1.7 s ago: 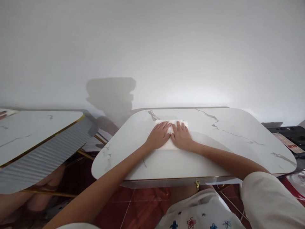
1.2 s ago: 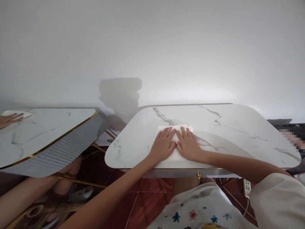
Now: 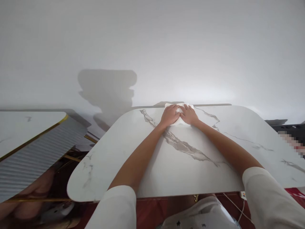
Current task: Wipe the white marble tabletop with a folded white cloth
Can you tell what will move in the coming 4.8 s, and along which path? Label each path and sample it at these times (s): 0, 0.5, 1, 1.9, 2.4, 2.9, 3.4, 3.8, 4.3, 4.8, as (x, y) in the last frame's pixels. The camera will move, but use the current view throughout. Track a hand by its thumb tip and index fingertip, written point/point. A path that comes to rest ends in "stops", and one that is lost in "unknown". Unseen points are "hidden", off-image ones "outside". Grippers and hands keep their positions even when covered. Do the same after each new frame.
folded white cloth: (180, 114) (183, 111) (188, 114) (186, 143) (192, 160) (196, 137) (192, 117) (190, 112) (198, 110) (200, 115)
left hand: (178, 113)/(180, 107) (182, 108)/(185, 104) (185, 112)/(189, 106) (183, 141)/(186, 131) (189, 158)/(191, 143) (193, 134)/(196, 125) (191, 115)/(193, 109) (189, 110)/(191, 106) (196, 108)/(198, 105) (198, 113)/(200, 108)
right hand: (181, 113)/(180, 107) (185, 109)/(184, 104) (190, 112)/(189, 106) (187, 143)/(187, 131) (194, 160)/(192, 144) (197, 136)/(196, 125) (194, 116)/(192, 110) (193, 111)/(191, 106) (200, 109)/(198, 104) (203, 114)/(201, 108)

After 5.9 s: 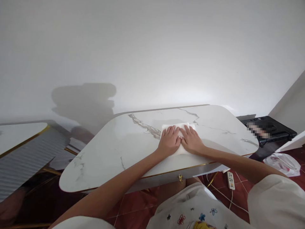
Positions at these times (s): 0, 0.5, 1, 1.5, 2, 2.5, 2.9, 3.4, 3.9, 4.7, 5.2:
folded white cloth: (180, 138) (183, 149) (192, 140) (188, 120) (185, 112) (191, 111) (191, 118) (193, 130) (193, 146) (198, 126) (193, 114)
left hand: (177, 137)/(179, 128) (181, 145)/(181, 135) (190, 139)/(190, 130) (185, 117)/(188, 114) (184, 109)/(185, 107) (190, 108)/(191, 106) (191, 115)/(191, 111) (191, 127)/(192, 121) (193, 144)/(193, 133) (198, 124)/(198, 119) (192, 112)/(193, 109)
right hand: (182, 138)/(180, 129) (185, 147)/(183, 136) (194, 140)/(191, 130) (189, 118)/(187, 113) (187, 110)/(184, 106) (193, 109)/(191, 105) (194, 116)/(192, 111) (195, 128)/(193, 121) (196, 144)/(193, 134) (201, 124)/(197, 118) (195, 112)/(192, 108)

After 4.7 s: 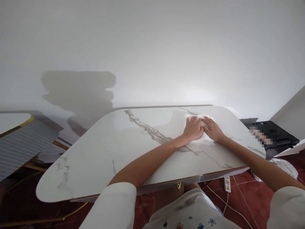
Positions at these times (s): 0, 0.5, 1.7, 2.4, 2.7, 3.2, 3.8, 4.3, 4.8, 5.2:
folded white cloth: (201, 128) (195, 114) (199, 113) (204, 133) (208, 146) (215, 146) (207, 122) (200, 112) (201, 110) (205, 111)
left hand: (201, 126)/(201, 120) (195, 112)/(196, 109) (199, 111)/(199, 107) (204, 131)/(205, 123) (208, 143)/(207, 132) (218, 146)/(216, 134) (208, 121)/(208, 117) (201, 110)/(202, 108) (203, 108)/(203, 106) (206, 109)/(206, 106)
right hand: (203, 126)/(199, 119) (198, 113)/(194, 108) (201, 111)/(198, 107) (207, 131)/(204, 123) (210, 143)/(207, 132) (220, 145)/(215, 134) (211, 121)/(207, 115) (203, 111)/(200, 106) (204, 108)/(202, 104) (207, 109)/(205, 105)

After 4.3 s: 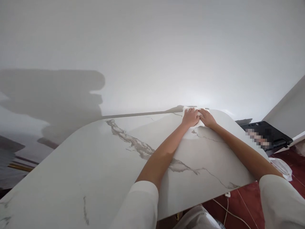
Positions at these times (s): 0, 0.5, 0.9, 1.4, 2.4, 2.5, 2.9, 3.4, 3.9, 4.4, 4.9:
folded white cloth: (197, 117) (197, 115) (201, 116) (211, 128) (240, 155) (241, 153) (228, 133) (212, 117) (213, 114) (227, 123) (245, 143)
left hand: (197, 116)/(198, 112) (199, 112)/(199, 110) (203, 114)/(203, 111) (213, 127)/(212, 121) (245, 156)/(237, 142) (247, 152)/(239, 140) (233, 132)/(228, 125) (215, 115)/(213, 112) (217, 112)/(214, 109) (233, 122)/(229, 116) (253, 145)/(247, 135)
right hand: (200, 116)/(197, 111) (201, 112)/(198, 108) (204, 114)/(201, 109) (215, 126)/(211, 120) (244, 154)/(236, 141) (245, 150)/(238, 139) (232, 130)/(227, 124) (216, 115)/(212, 110) (216, 112)/(212, 108) (233, 122)/(228, 116) (252, 145)/(243, 133)

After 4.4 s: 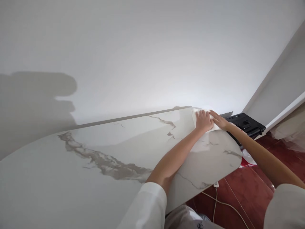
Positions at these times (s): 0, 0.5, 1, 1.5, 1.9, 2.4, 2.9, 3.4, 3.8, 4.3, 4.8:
folded white cloth: (207, 120) (221, 139) (225, 147) (214, 158) (113, 223) outside outside (38, 149) (72, 138) (62, 157) outside
left hand: (211, 119)/(207, 113) (228, 140)/(223, 131) (226, 147)/(223, 136) (214, 158)/(214, 143) (106, 220)/(116, 180) outside outside (26, 145)/(37, 136) (60, 135)/(70, 126) (48, 153)/(62, 140) outside
right hand: (212, 118)/(207, 113) (227, 140)/(220, 129) unknown

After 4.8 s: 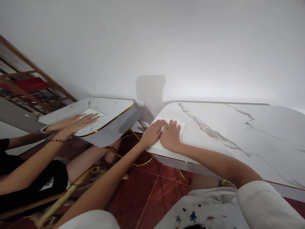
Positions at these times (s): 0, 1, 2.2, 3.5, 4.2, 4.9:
folded white cloth: (163, 135) (184, 121) (197, 107) (187, 148) (204, 116) (209, 107)
left hand: (162, 131)/(167, 123) (181, 118)/(184, 112) (195, 104)/(196, 100) (185, 143)/(188, 131) (202, 112)/(204, 107) (207, 104)/(209, 99)
right hand: (162, 132)/(167, 122) (184, 118)/(184, 112) (198, 104)/(200, 100) (189, 145)/(190, 132) (205, 113)/(205, 106) (210, 103)/(208, 99)

